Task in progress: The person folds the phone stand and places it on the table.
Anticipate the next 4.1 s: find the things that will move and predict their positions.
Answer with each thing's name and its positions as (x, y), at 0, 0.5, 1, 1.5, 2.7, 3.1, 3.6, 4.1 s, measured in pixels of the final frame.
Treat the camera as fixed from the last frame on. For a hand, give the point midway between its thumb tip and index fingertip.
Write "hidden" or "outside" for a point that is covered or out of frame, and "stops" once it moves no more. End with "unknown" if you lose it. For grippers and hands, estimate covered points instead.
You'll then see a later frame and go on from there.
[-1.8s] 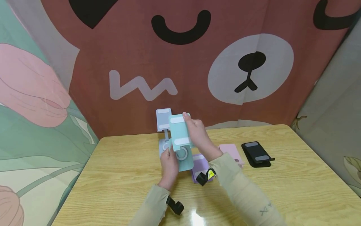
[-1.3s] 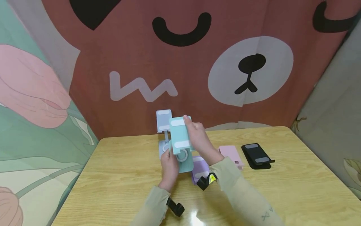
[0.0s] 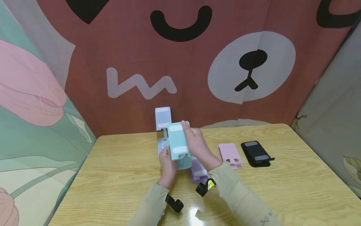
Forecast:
left hand: (176, 147) (174, 143) (175, 144) (174, 143) (174, 141) (174, 138) (183, 141) (182, 141)
right hand: (183, 130) (182, 134) (183, 138) (183, 140) (185, 141) (186, 140) (187, 142) (188, 135)

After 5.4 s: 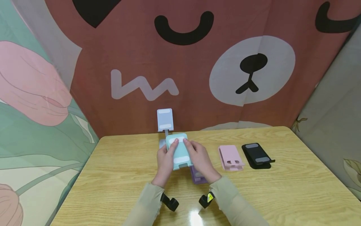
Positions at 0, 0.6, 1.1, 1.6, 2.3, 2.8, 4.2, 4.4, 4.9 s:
mint green phone stand: (179, 151) (180, 152) (180, 152) (178, 157) (177, 171) (176, 173) stops
left hand: (179, 142) (179, 144) (178, 145) (178, 151) (177, 161) (174, 167) (165, 137) (163, 128) (161, 118)
right hand: (186, 141) (185, 145) (187, 145) (195, 141) (198, 140) (200, 140) (203, 142) stops

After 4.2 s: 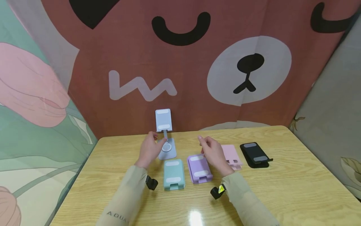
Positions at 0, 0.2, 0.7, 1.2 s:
left hand: (163, 137) (161, 128) (160, 118) unknown

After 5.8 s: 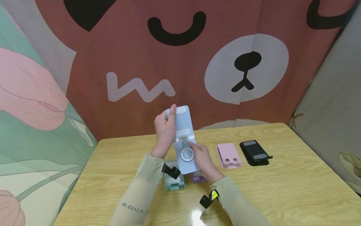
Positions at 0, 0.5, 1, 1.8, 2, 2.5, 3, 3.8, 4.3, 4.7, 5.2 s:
light blue phone stand: (184, 138) (184, 140) (186, 142) (189, 145) (191, 148) (193, 149) (193, 144) stops
left hand: (175, 115) (175, 117) (176, 122) (181, 131) (184, 135) (186, 138) (184, 128) (186, 129) (186, 131) stops
right hand: (190, 143) (190, 143) (192, 144) (194, 144) (194, 144) (196, 143) (197, 139) (199, 132) (199, 127) (197, 130) (197, 131)

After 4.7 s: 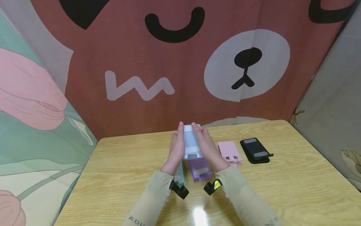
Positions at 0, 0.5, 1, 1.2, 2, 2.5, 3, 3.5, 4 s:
light blue phone stand: (191, 141) (191, 143) (191, 145) (190, 145) (190, 146) (185, 144) (165, 144) (152, 159) hidden
left hand: (186, 129) (185, 131) (184, 132) (184, 133) (185, 134) (178, 132) (158, 133) (148, 146) unknown

